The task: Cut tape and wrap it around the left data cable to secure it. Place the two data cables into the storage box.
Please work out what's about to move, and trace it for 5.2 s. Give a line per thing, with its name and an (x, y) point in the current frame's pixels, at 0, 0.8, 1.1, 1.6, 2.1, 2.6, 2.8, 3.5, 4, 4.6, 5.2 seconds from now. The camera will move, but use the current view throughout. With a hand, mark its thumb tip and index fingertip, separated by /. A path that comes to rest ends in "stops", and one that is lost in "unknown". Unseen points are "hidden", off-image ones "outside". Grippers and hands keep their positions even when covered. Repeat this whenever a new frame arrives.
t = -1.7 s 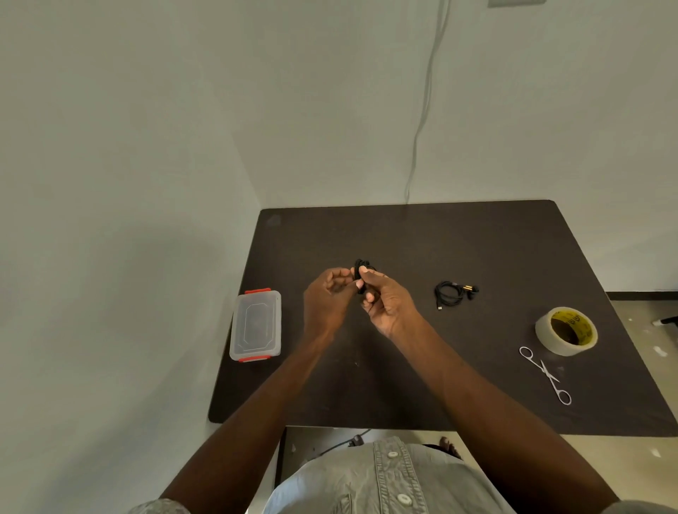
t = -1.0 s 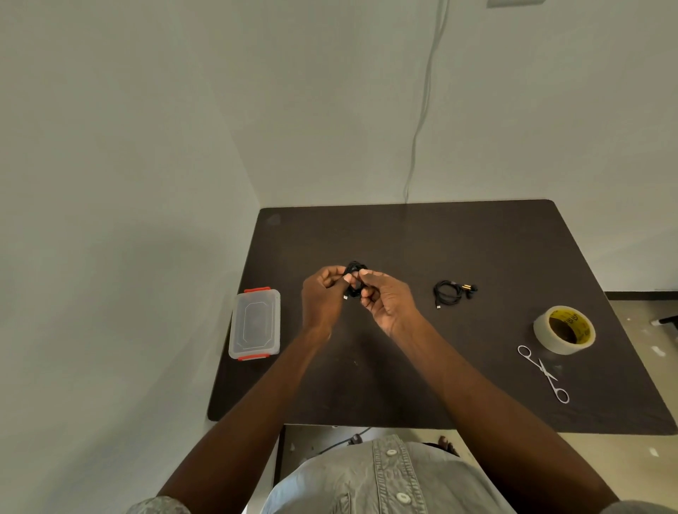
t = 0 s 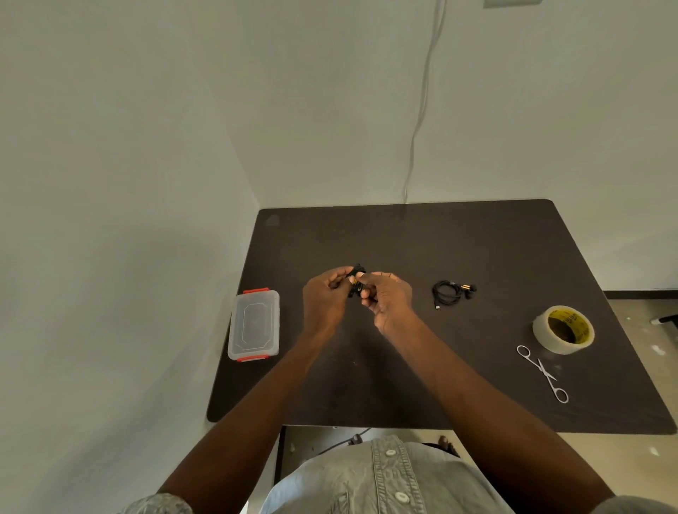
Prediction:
coiled black cable with yellow strap: (357, 281) (359, 293) (368, 295) (384, 304) (406, 301) (407, 303) (405, 303) (407, 306) stops
clear storage box with orange latches: (254, 325) (254, 325) (254, 325) (254, 325) (254, 325) (254, 325) (254, 325) (254, 325) (255, 324) (397, 355) (421, 354)
clear plastic box lid: (253, 323) (253, 323) (253, 323) (253, 323) (253, 323) (253, 323) (253, 323) (253, 323) (253, 322) (394, 352) (415, 350)
left hand: (350, 277)/(353, 267) (364, 293)/(355, 262) (367, 295)/(361, 273) (373, 295)/(373, 282) (390, 286)/(396, 290) (396, 303)/(396, 297) (397, 303)/(392, 296) (395, 301)/(387, 290) (282, 331)/(253, 320) (398, 385)/(395, 354) (385, 351)/(382, 355)
right hand: (357, 278)/(370, 277) (368, 290)/(383, 282) (375, 285)/(373, 286) (386, 293)/(386, 297) (412, 301)/(410, 300) (415, 300)/(418, 303) (411, 303)/(415, 305) (412, 300)/(424, 304) (368, 329)/(366, 328) (442, 355)/(438, 364) (472, 356)/(464, 362)

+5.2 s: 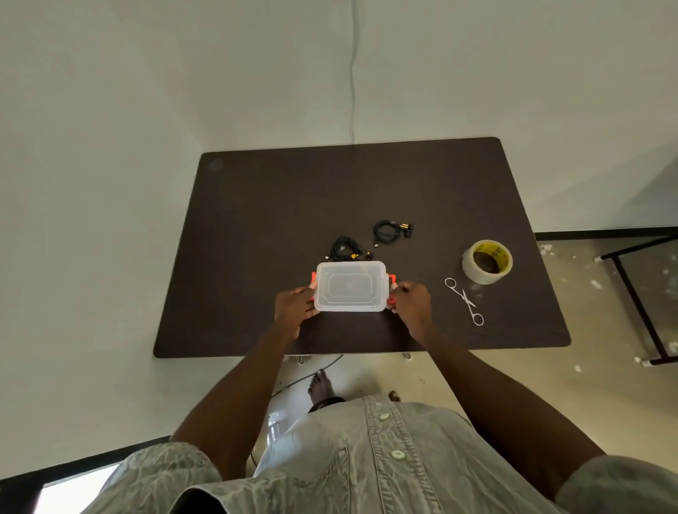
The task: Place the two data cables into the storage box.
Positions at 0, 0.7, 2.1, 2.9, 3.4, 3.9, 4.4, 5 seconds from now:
coiled black cable with yellow strap: (346, 250) (346, 250) (351, 254) (333, 249) (341, 285) stops
smaller coiled black cable: (390, 231) (390, 231) (382, 238) (376, 244) (365, 287) stops
clear plastic box lid: (351, 286) (354, 276) (273, 285) stops
left hand: (316, 287)/(315, 291) (347, 311)/(335, 261) (340, 244)/(339, 245) (329, 239)/(330, 237) (341, 276)/(335, 275) (324, 277)/(327, 276) (327, 290)/(321, 287) (300, 294)/(258, 283)
right hand: (399, 288)/(391, 294) (398, 288)/(392, 294) (392, 224)/(395, 220) (384, 233)/(388, 234) (374, 276)/(376, 278) (370, 283)/(371, 274) (365, 287)/(367, 279) (365, 276)/(366, 270)

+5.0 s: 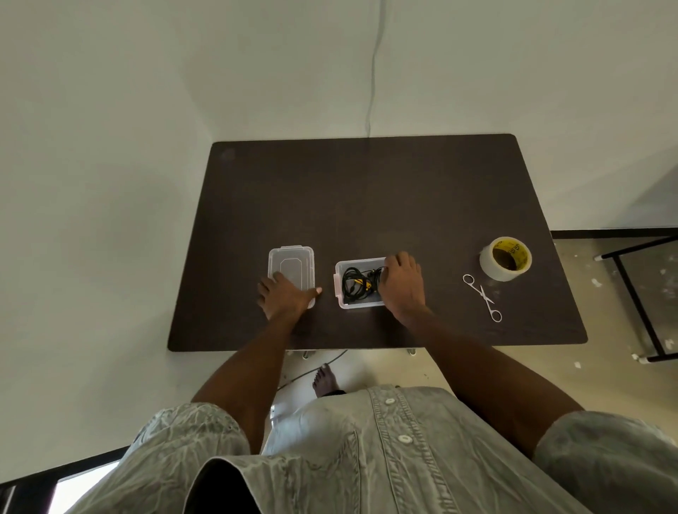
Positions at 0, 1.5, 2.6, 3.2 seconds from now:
clear storage box with orange latches: (367, 284) (371, 284) (372, 284) (237, 242)
clear plastic box lid: (291, 274) (369, 280) (369, 282) (239, 240)
left hand: (320, 288)/(275, 276) (340, 287)/(341, 290) (339, 287)/(337, 288) (248, 259)/(239, 264)
right hand: (387, 271)/(387, 264) (407, 284)/(413, 280) (412, 287)/(410, 286) (328, 240)/(333, 230)

